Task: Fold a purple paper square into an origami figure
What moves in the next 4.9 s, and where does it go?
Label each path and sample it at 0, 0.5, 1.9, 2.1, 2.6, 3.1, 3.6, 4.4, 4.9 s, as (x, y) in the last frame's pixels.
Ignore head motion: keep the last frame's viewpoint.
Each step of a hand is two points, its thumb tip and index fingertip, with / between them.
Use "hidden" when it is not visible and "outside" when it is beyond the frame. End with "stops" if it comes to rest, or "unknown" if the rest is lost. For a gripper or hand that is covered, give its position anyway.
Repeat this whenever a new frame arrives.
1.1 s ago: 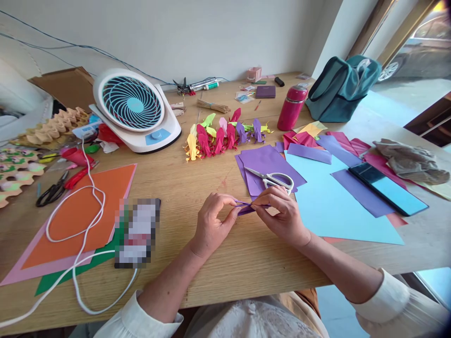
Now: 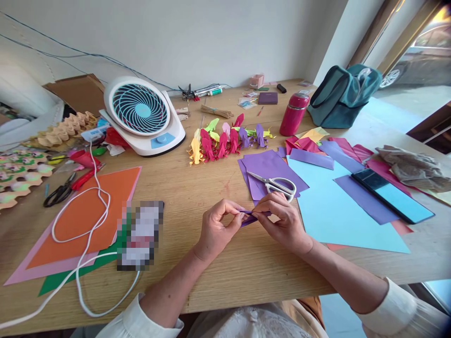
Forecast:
left hand: (242, 213)/(239, 218) (243, 216)/(241, 221) (246, 217)/(249, 220) stops

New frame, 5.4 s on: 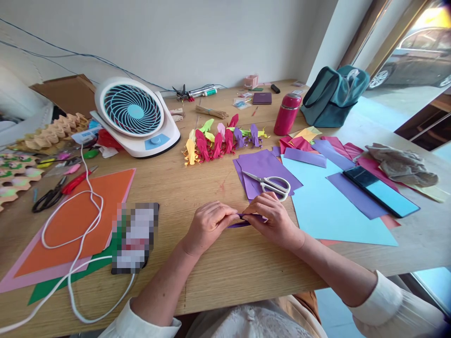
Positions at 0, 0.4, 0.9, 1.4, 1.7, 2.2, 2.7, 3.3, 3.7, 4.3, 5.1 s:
folded purple origami paper: (241, 222) (242, 221) (243, 222) (242, 221) (243, 222) (244, 223) (243, 222) (243, 217) (243, 215) (243, 212) (243, 216)
left hand: (237, 215)/(237, 217) (239, 216)/(237, 218) (241, 218)/(241, 220) (237, 215)/(239, 219) (237, 214)/(239, 219) (239, 216)/(240, 222) (238, 215)/(240, 220) (236, 211)/(236, 216) (235, 209)/(235, 216) (231, 208)/(233, 213) (235, 212)/(236, 217)
right hand: (245, 215)/(246, 217) (246, 214)/(247, 218) (248, 214)/(247, 219) (248, 213)/(248, 217) (247, 214)/(246, 217) (247, 214)/(247, 220) (247, 214)/(247, 218) (251, 209)/(249, 214) (252, 208)/(250, 212) (254, 206)/(251, 210) (249, 212)/(245, 211)

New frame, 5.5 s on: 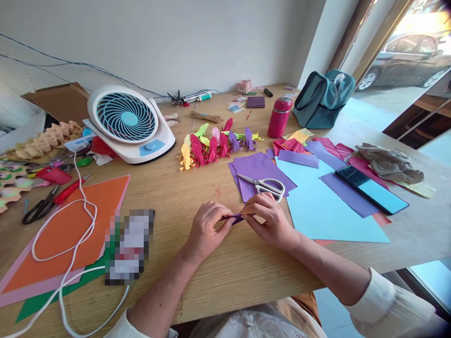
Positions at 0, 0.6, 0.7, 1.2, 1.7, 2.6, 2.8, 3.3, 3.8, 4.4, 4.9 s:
folded purple origami paper: (237, 219) (238, 221) (237, 220) (238, 222) (238, 225) (239, 216) (241, 212) (239, 196) (245, 199) (240, 205) (235, 220)
left hand: (233, 216)/(233, 219) (234, 217)/(233, 222) (233, 216)/(232, 221) (235, 218)/(235, 222) (235, 221)/(237, 227) (230, 213)/(232, 217) (227, 210)/(228, 216) (222, 205)/(222, 212) (236, 216)/(234, 222) (244, 224)/(238, 225) (236, 213)/(233, 213)
right hand: (245, 214)/(243, 217) (243, 215)/(242, 219) (243, 215)/(241, 217) (242, 216)/(242, 220) (244, 220)/(242, 225) (250, 209)/(250, 213) (253, 204)/(254, 208) (252, 199)/(252, 186) (247, 202)/(251, 203) (238, 220)/(242, 218) (234, 229)/(243, 232)

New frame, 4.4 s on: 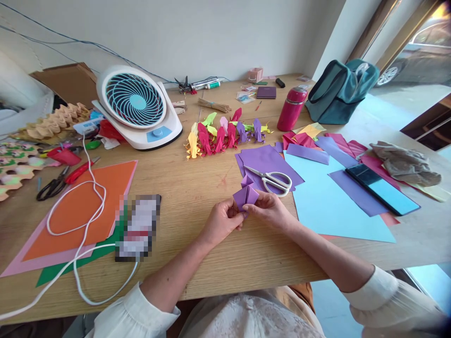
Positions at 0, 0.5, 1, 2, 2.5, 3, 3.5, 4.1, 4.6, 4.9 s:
folded purple origami paper: (246, 195) (240, 209) (237, 213) (238, 217) (237, 216) (237, 217) (238, 215) (239, 210) stops
left hand: (248, 214)/(243, 215) (242, 202)/(238, 203) (238, 203)/(233, 204) (236, 221)/(243, 210) (237, 230)/(244, 211) (238, 235)/(243, 209) (247, 244)/(240, 209) (245, 255)/(243, 218) (246, 260)/(243, 220) (231, 216)/(233, 202)
right hand: (244, 209)/(247, 208) (239, 218)/(247, 221) (246, 213)/(247, 205) (247, 253)/(236, 234) (249, 257)/(238, 247) (250, 242)/(236, 228) (244, 255)/(236, 228) (252, 235)/(243, 216) (249, 239)/(243, 214) (253, 213)/(247, 204)

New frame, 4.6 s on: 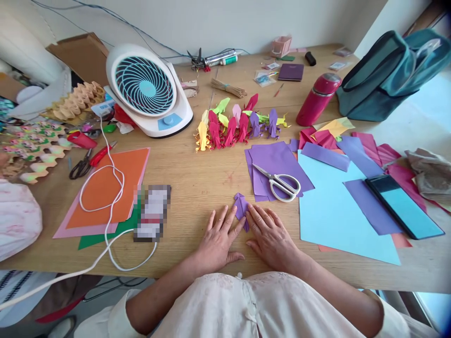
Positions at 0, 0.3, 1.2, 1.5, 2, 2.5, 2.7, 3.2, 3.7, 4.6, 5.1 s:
folded purple origami paper: (242, 209) (243, 211) (245, 198) (242, 200) (242, 210) stops
left hand: (244, 255)/(245, 219) (234, 216)/(236, 202) (240, 196)/(238, 194) (245, 201)/(237, 194) (239, 210)/(234, 195) (235, 215)/(239, 208) (236, 213)/(240, 209) (234, 209)/(240, 210) (236, 210)/(237, 212) (235, 213)/(238, 215) (232, 222)/(240, 215)
right hand: (249, 238)/(245, 214) (255, 216)/(251, 206) (252, 206)/(253, 210) (249, 211)/(247, 213) (248, 209)/(248, 196) (250, 209)/(246, 207) (249, 210)/(242, 209) (246, 211)/(242, 209) (246, 212)/(243, 212) (254, 213)/(245, 216) (256, 220)/(244, 223)

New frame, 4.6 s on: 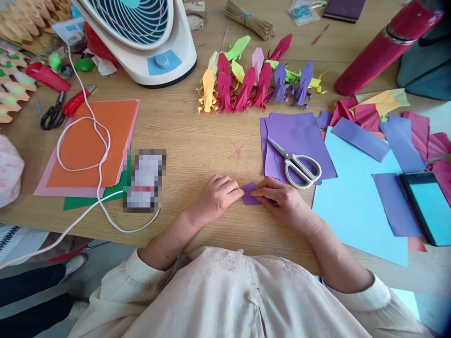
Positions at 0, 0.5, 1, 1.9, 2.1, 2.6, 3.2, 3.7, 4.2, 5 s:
left hand: (239, 193)/(242, 195) (234, 202)/(243, 195) (240, 210)/(249, 197) (240, 215)/(245, 196) (238, 215)/(245, 195) (244, 220)/(246, 196) (222, 201)/(234, 188) (231, 209)/(240, 194) (237, 200)/(243, 198) (240, 202)/(243, 202)
right hand: (261, 196)/(250, 198) (263, 203)/(248, 205) (261, 204)/(249, 206) (251, 212)/(244, 204) (249, 215)/(245, 202) (249, 217)/(246, 200) (257, 219)/(250, 203) (258, 219)/(250, 201) (259, 218)/(249, 200) (258, 207)/(248, 204)

